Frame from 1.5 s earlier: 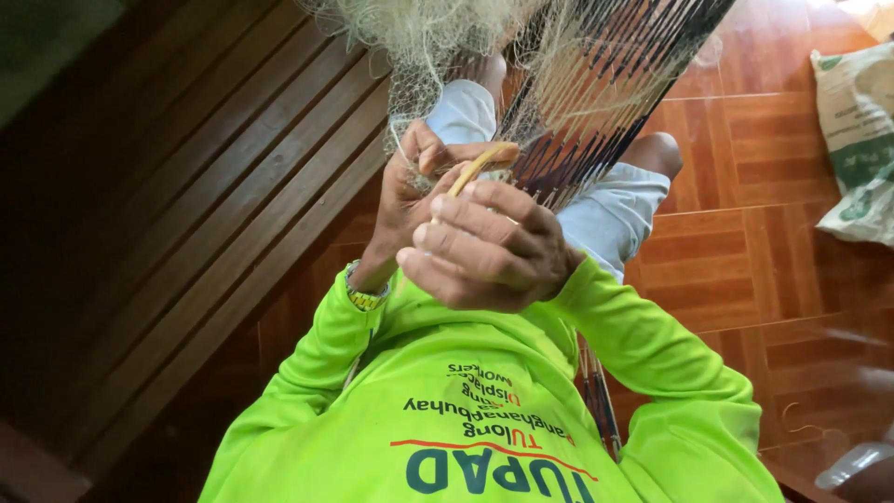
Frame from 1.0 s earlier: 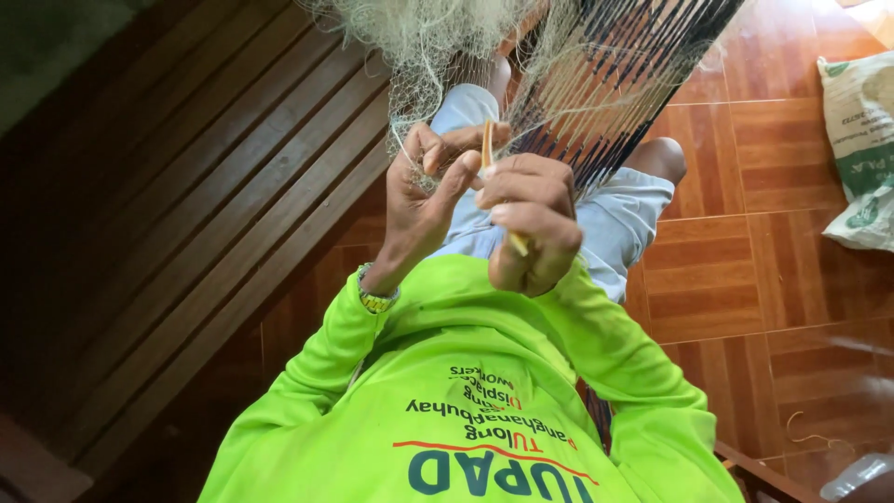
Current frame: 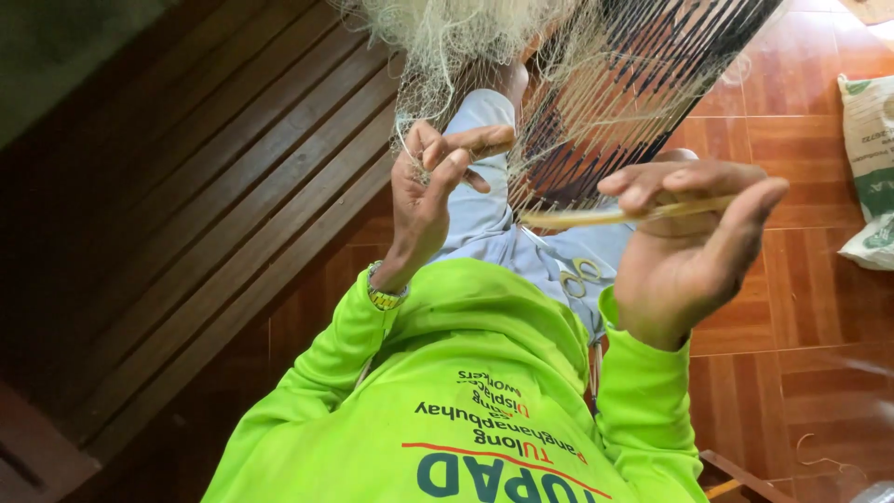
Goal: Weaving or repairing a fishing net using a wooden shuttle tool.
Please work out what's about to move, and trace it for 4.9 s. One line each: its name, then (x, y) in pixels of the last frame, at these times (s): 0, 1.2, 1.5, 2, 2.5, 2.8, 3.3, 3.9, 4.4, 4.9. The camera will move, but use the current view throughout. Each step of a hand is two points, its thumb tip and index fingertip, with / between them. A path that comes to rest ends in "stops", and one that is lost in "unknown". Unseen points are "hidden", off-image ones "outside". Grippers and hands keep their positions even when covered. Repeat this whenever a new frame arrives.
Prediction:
wooden netting shuttle: (629, 214) (635, 232) (679, 245) (722, 231) (709, 241) (705, 244) (707, 236) (752, 275) (537, 186) (515, 166)
left hand: (462, 149)/(437, 164) (470, 159)/(449, 177) (467, 160)/(452, 176) (460, 157)/(434, 177) (474, 162)/(437, 177) (466, 156)/(435, 178) (463, 152)/(435, 177) (462, 162)/(429, 164) (464, 165)/(432, 168) (465, 168)/(428, 176)
right hand: (773, 194)/(677, 185) (584, 209)/(575, 206) (638, 218)/(627, 218) (704, 189)/(682, 196) (679, 205)/(660, 214) (670, 210)/(655, 220) (668, 205)/(653, 217) (756, 284)/(701, 280) (545, 188)/(534, 177) (525, 160)/(529, 159)

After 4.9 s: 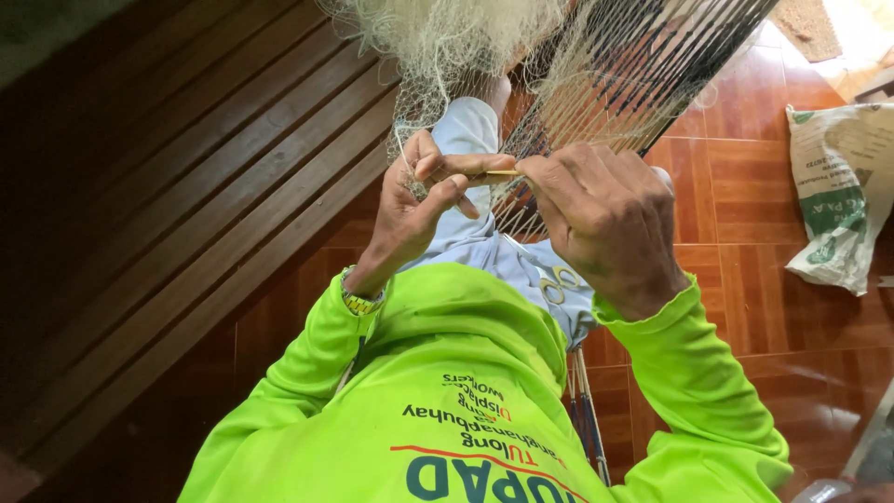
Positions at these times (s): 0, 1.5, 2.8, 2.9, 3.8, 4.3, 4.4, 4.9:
wooden netting shuttle: (514, 173) (420, 383) (457, 345) (464, 344) (554, 260) (513, 155) (512, 157) (508, 167)
white nylon fishing net: (444, 53) (451, 52) (440, 45) (439, 44) (437, 41) (434, 31) (435, 37) (436, 45)
left hand: (464, 173)/(427, 180) (473, 175)/(440, 170) (496, 172)/(445, 162) (480, 159)/(437, 161) (466, 153)/(437, 163) (471, 162)/(446, 174) (475, 165)/(444, 176) (477, 169)/(450, 178)
right hand: (525, 168)/(528, 167) (404, 388)/(393, 379) (431, 343)/(428, 344) (439, 341)/(434, 332) (552, 265)/(563, 263) (545, 149)/(513, 131) (539, 148)/(522, 146) (528, 151)/(518, 154)

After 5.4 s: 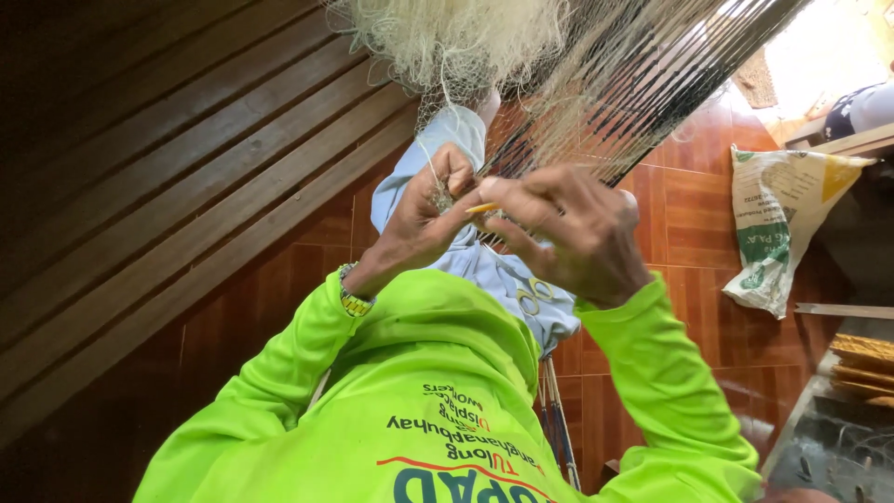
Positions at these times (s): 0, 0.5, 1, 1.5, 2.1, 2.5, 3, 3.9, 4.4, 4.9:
wooden netting shuttle: (489, 208) (520, 224) (562, 312) (694, 367) (577, 312) (586, 336) (592, 340) (555, 254) (519, 209) (514, 207)
white nylon fishing net: (455, 53) (468, 68) (469, 75) (466, 74) (471, 73) (467, 72) (467, 71) (460, 70) (464, 66) (464, 74)
left hand: (487, 188)/(456, 195) (498, 192)/(462, 193) (491, 178)/(458, 188) (485, 176)/(454, 187) (487, 178)/(469, 189) (485, 174)/(465, 185) (505, 179)/(477, 187) (464, 159)/(464, 184) (481, 164)/(486, 189) (484, 169)/(470, 193)
right hand: (481, 222)/(488, 186) (501, 266)/(484, 262) (567, 343)/(575, 335) (758, 444)/(765, 407) (542, 303)/(523, 287) (539, 348)/(527, 324) (539, 333)/(523, 326) (565, 269)/(524, 227) (519, 210)/(516, 202) (517, 204)/(516, 196)

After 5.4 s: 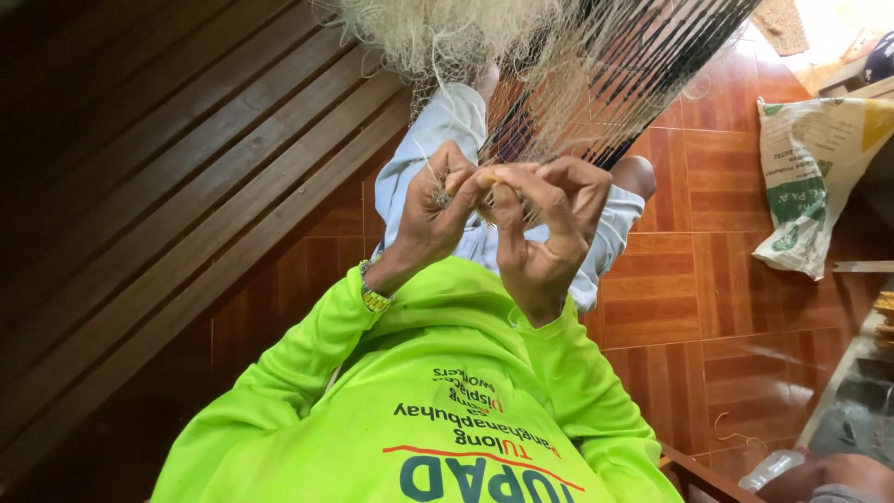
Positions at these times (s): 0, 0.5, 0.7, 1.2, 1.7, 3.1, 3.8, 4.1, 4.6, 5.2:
wooden netting shuttle: (500, 182) (664, 191) (716, 182) (685, 213) (774, 211) (510, 265) (499, 258) stops
yellow-handled scissors: (536, 262) (536, 262) (536, 262) (536, 262) (536, 262) hidden (517, 271) (521, 272) (526, 272) (603, 284)
white nylon fishing net: (444, 42) (444, 42) (442, 42) (443, 41) (446, 35) (411, 104) (406, 59) (413, 62) (412, 64) (417, 74)
left hand: (491, 173)/(459, 195) (488, 171)/(452, 186) (488, 180)/(455, 186) (480, 181)/(453, 182) (480, 174)/(449, 178) (491, 153)/(439, 155) (450, 138)/(429, 127) (448, 136)/(410, 142) (458, 135)/(431, 130) (462, 150)/(420, 147)
right hand: (499, 181)/(501, 168) (717, 177)/(717, 174) (741, 152)/(740, 145) (625, 221)/(615, 221) (696, 178)/(686, 182) (499, 276)/(489, 267) (524, 290)/(526, 259) (531, 278)/(532, 266) (527, 281)/(538, 268) (592, 292)/(606, 273)

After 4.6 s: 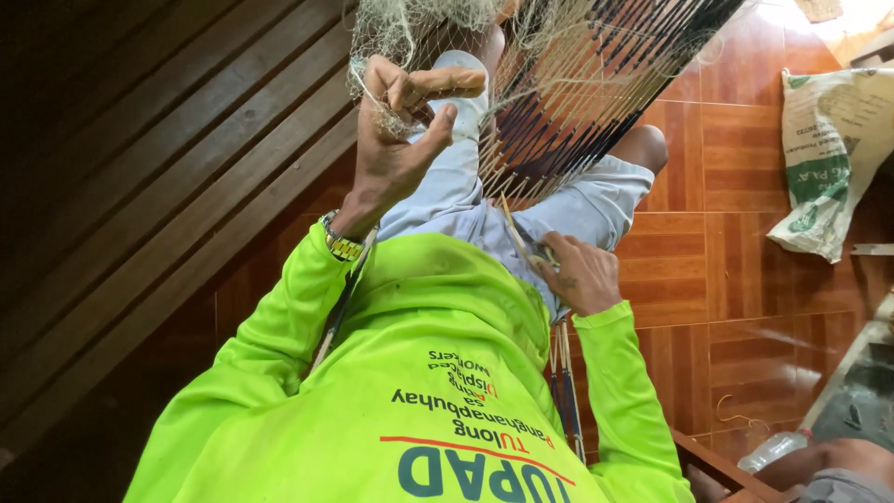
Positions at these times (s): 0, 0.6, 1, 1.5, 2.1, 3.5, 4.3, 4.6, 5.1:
yellow-handled scissors: (532, 251) (615, 263) (526, 232) (507, 243) (512, 258) (495, 195) (482, 179) (487, 186) (545, 220)
white nylon fishing net: (411, 25) (415, 35) (421, 42) (387, 35) (386, 35) (419, 1) (421, 9) (417, 8) outside
left hand: (460, 105)/(431, 99) (464, 120)/(419, 116) (466, 119)/(418, 116) (430, 122)/(390, 117) (462, 107)/(439, 77) (509, 172)/(452, 134) (508, 170)/(470, 131) (509, 170)/(456, 137) (393, 91)/(375, 110)
right hand: (533, 260)/(545, 247) (600, 272)/(616, 253) (514, 239)/(523, 223) (514, 266)/(514, 239) (519, 275)/(520, 248) (523, 189)/(532, 164) (522, 183)/(522, 162) (521, 189)/(526, 169) (549, 238)/(551, 212)

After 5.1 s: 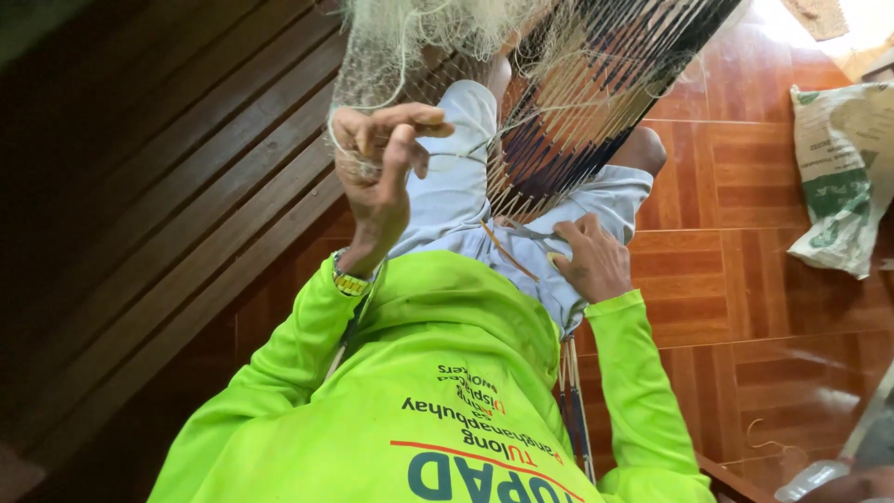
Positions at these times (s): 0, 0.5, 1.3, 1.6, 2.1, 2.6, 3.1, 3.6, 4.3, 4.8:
white nylon fishing net: (416, 39) (410, 27) (404, 44) (412, 37) (399, 53) (511, 202) (522, 208) stops
left hand: (399, 123)/(383, 141) (363, 109)/(345, 124) (352, 95)/(327, 111) (367, 99)/(340, 113) (383, 87)/(375, 87) (500, 160)/(496, 162) (481, 158)/(478, 162) (496, 157)/(480, 164) (523, 191)/(487, 179) (504, 173)/(483, 176)
right hand: (556, 257)/(558, 232) (541, 256)/(535, 236) (520, 217)/(520, 208) (544, 115)/(498, 94) (548, 163)/(532, 158) (584, 182)/(573, 177) (600, 181)/(588, 176) stops

